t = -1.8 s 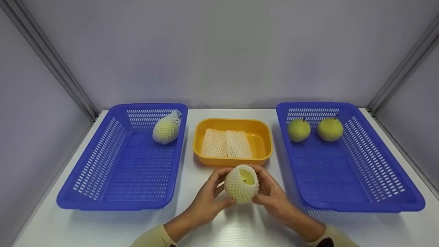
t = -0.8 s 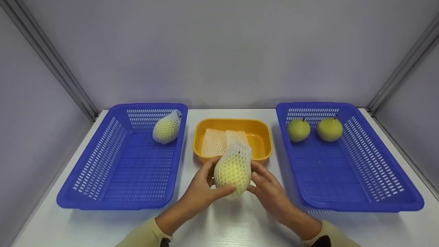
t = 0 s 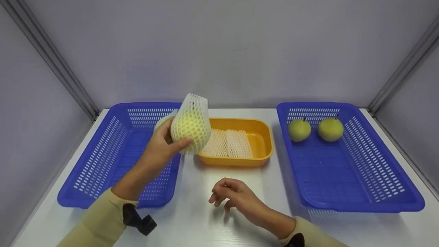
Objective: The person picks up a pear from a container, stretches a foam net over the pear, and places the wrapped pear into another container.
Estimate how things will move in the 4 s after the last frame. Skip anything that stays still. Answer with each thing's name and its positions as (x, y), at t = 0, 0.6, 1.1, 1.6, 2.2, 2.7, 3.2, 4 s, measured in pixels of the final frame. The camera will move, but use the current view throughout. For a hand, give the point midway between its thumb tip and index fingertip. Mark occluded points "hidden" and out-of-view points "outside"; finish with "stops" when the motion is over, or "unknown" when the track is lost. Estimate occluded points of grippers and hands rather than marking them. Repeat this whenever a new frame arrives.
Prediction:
pear wrapped in white foam net: (191, 129) (158, 116) (146, 122) (155, 134) (162, 142) (165, 146) (165, 146) (163, 148)
left hand: (189, 125) (158, 113) (149, 122) (155, 134) (164, 144) (167, 148) (168, 146) (164, 131)
right hand: (213, 189) (182, 202) (171, 202) (172, 200) (173, 198) (173, 199) (173, 199) (184, 200)

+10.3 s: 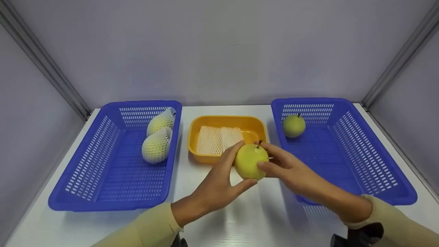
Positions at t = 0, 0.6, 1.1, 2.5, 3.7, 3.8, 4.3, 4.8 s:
yellow-green pear: (252, 162) (236, 191) (232, 203) (232, 190) stops
left hand: (251, 159) (237, 188) (232, 202) (231, 188) (219, 174) (218, 166) (217, 129) (209, 135)
right hand: (256, 151) (241, 184) (237, 197) (249, 166) (255, 157) stops

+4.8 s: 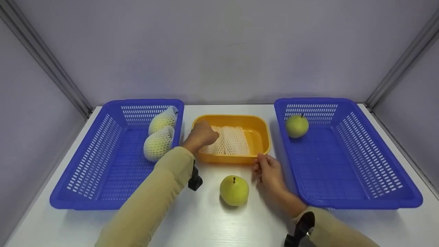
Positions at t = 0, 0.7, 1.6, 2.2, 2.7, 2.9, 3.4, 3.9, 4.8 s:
white foam net sleeve: (215, 143) (216, 140) (212, 124) (213, 127) (229, 152) (233, 169) (234, 180) (224, 191) (229, 165)
left hand: (212, 135) (209, 137) (206, 125) (209, 128) (223, 155) (231, 172) (225, 177) (228, 170) (215, 160)
right hand: (257, 157) (255, 158) (256, 157) (258, 163) (240, 170) (240, 168) (238, 169) (234, 174) (244, 165)

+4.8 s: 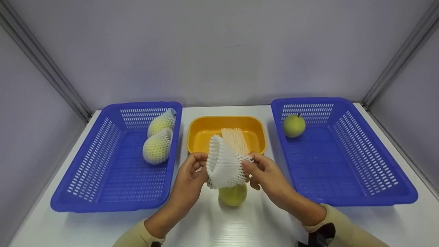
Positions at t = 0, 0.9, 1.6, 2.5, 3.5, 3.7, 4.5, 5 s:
yellow-green pear: (233, 192) (233, 192) (233, 192) (232, 192) (233, 189) (233, 187) (232, 173) (235, 169)
white foam net sleeve: (226, 164) (231, 183) (232, 181) (232, 187) (233, 189) (233, 186) (233, 174) (235, 169)
left hand: (213, 161) (220, 178) (233, 180) (230, 187) (232, 186) (231, 182) (229, 166) (224, 165)
right hand: (242, 165) (246, 179) (236, 179) (239, 189) (238, 187) (238, 184) (242, 169) (247, 166)

